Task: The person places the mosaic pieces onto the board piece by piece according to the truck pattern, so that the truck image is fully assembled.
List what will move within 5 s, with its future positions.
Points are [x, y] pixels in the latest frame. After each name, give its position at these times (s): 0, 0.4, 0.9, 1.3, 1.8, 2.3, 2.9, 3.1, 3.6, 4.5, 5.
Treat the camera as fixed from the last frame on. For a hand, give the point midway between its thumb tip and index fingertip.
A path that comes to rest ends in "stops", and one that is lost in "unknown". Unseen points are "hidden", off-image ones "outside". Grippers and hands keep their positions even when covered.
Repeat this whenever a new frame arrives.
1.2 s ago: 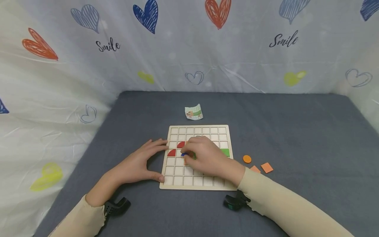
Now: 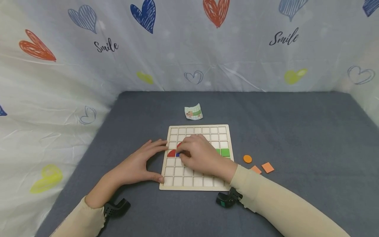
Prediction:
orange square tile: [256, 170] [256, 170] [256, 170] [256, 170] [256, 170] [256, 170] [256, 170] [256, 171] [256, 171] [234, 172] [211, 164]
right hand: [178, 155] [177, 155] [179, 155] [184, 153] [197, 157] [218, 154] [244, 161] [248, 170] [254, 172] [232, 174] [209, 166]

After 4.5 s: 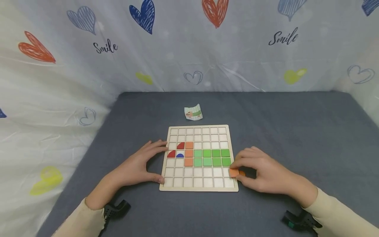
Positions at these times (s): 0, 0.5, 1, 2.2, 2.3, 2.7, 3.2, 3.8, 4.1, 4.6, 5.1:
orange square tile: [234, 172] [211, 165] [190, 163] [179, 163] stops
right hand: [232, 175] [209, 167] [188, 166] [177, 165] [177, 165] [178, 164] [188, 165] [218, 163] [233, 164] [252, 167] [265, 168]

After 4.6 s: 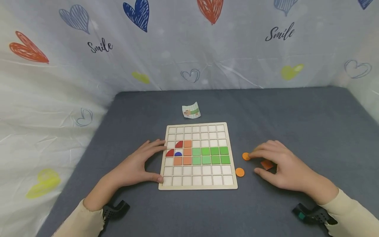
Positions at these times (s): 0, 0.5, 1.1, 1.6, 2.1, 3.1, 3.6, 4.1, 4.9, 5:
orange square tile: [267, 165] [268, 164] [264, 164] [251, 163] [229, 165] [189, 163] [173, 163] [169, 162] stops
right hand: [250, 165] [264, 165] [262, 165] [249, 165] [227, 166] [186, 165] [172, 165] [167, 162] stops

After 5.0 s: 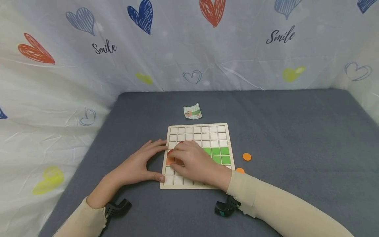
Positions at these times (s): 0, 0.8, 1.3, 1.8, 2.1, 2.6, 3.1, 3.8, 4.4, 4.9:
orange round tile: [247, 157] [247, 157] [247, 157] [247, 157] [247, 157] [246, 157] [245, 156] [222, 166] [218, 169] [218, 169]
right hand: [168, 162] [182, 161] [204, 158] [229, 156] [240, 156] [243, 159] [241, 158] [219, 167] [214, 170] [215, 171]

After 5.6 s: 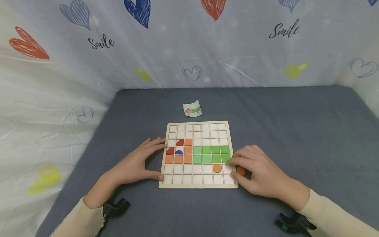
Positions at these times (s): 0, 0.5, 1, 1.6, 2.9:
orange round tile: [240, 171] [240, 171] [240, 171] [237, 168] [182, 170]
right hand: [229, 169] [239, 172] [239, 173] [233, 169] [180, 171]

